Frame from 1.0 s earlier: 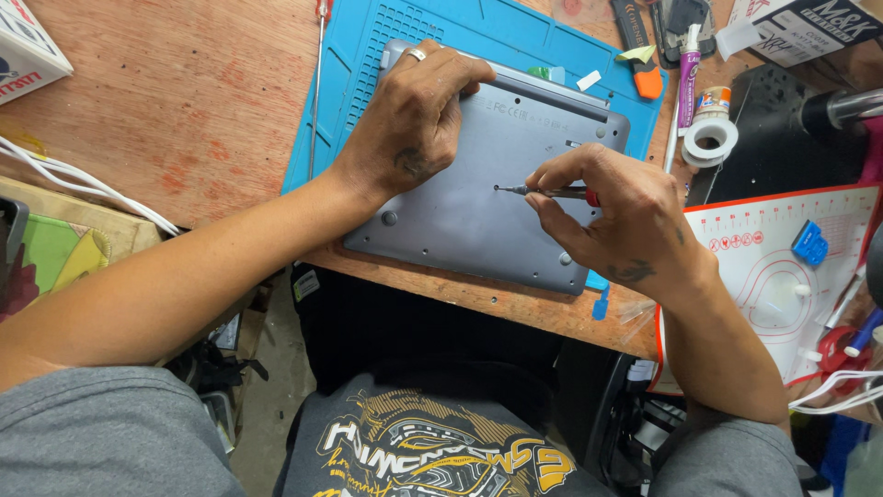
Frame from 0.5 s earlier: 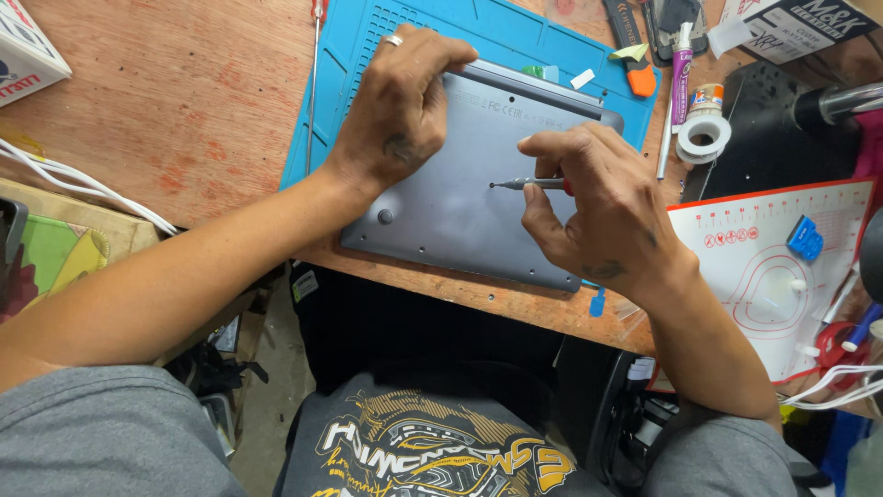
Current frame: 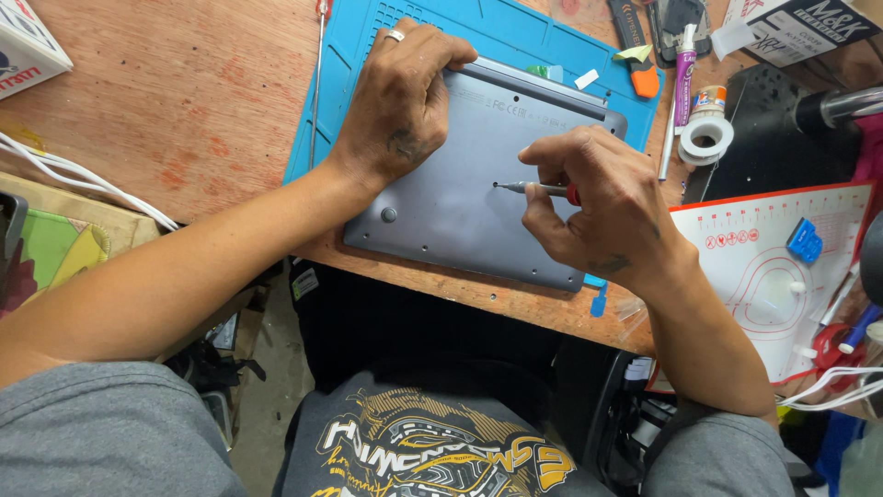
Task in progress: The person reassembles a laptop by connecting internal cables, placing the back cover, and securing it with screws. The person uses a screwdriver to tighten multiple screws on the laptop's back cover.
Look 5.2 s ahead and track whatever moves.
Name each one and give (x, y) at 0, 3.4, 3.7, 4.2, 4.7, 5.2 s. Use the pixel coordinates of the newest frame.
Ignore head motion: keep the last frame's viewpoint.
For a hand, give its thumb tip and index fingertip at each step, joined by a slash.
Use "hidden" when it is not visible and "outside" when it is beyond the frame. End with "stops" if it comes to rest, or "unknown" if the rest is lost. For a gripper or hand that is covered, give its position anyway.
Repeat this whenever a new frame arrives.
precision screwdriver with red cap: (542, 189) (540, 188) (544, 190) (585, 163) (594, 156) (596, 153)
right hand: (530, 180)/(533, 152) (507, 194)/(532, 170) (518, 192)/(543, 176) (558, 162)/(601, 147) (556, 150)/(604, 141) (563, 152)/(610, 138)

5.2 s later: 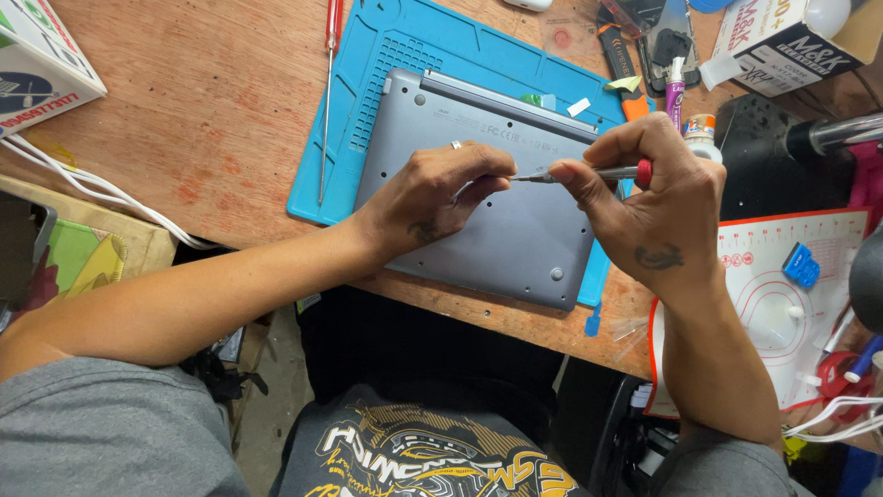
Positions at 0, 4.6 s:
precision screwdriver with red cap: (586, 174) (657, 222)
tiny laptop screw: (510, 178) (599, 231)
right hand: (556, 174)/(599, 160) (632, 218)/(668, 206)

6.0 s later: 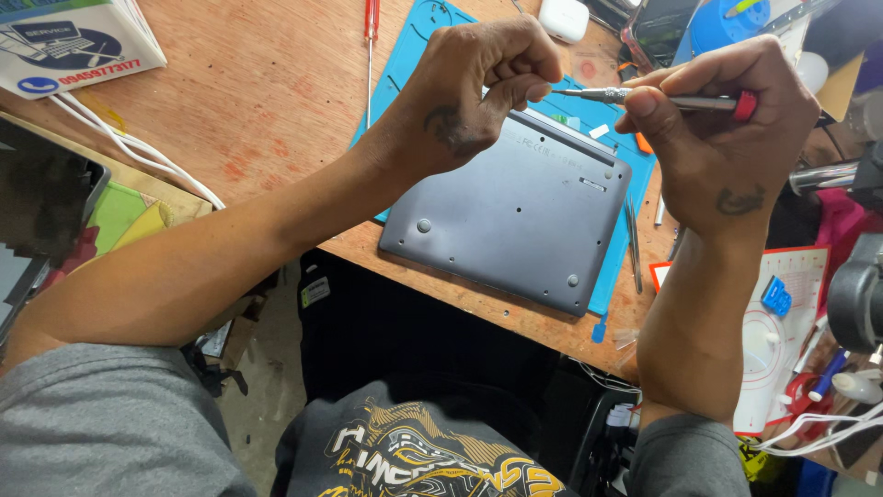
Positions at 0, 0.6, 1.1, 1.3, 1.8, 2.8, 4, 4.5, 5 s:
precision screwdriver with red cap: (660, 99) (623, 112) (477, 163) (470, 163) (463, 162) (430, 157) (438, 168) (425, 165) (508, 102)
tiny laptop screw: (552, 91) (526, 113) (410, 177) (409, 176) (406, 177) (396, 178) (397, 176) (392, 176) (414, 172)
left hand: (552, 79)/(552, 79) (507, 111)/(544, 81) unknown
right hand: (638, 100)/(685, 93) (582, 109)/(632, 102) (451, 166)/(484, 155) (444, 169)/(477, 155) (444, 168)/(466, 152) (420, 171)/(411, 133) (401, 169)/(420, 144) (409, 168)/(426, 153) (495, 117)/(514, 112)

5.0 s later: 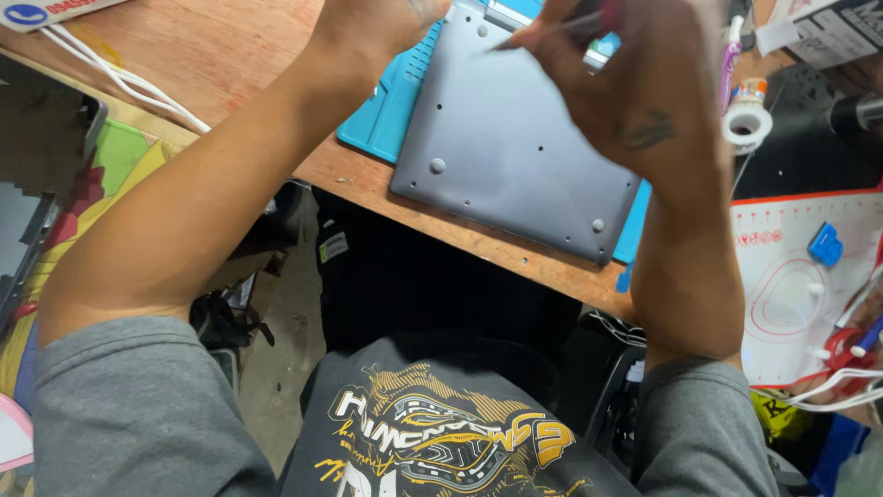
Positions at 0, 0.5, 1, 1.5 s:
precision screwdriver with red cap: (555, 30) (713, 21) (720, 34) (705, 44)
tiny laptop screw: hidden (561, 16) (572, 41) (567, 59)
left hand: (447, 16)/(442, 15) (556, 24)/(553, 19) (572, 40)/(586, 16) (571, 66)/(573, 44)
right hand: (538, 50)/(561, 42) (700, 77)/(753, 18) (717, 72)/(760, 33) (683, 51)/(703, 51)

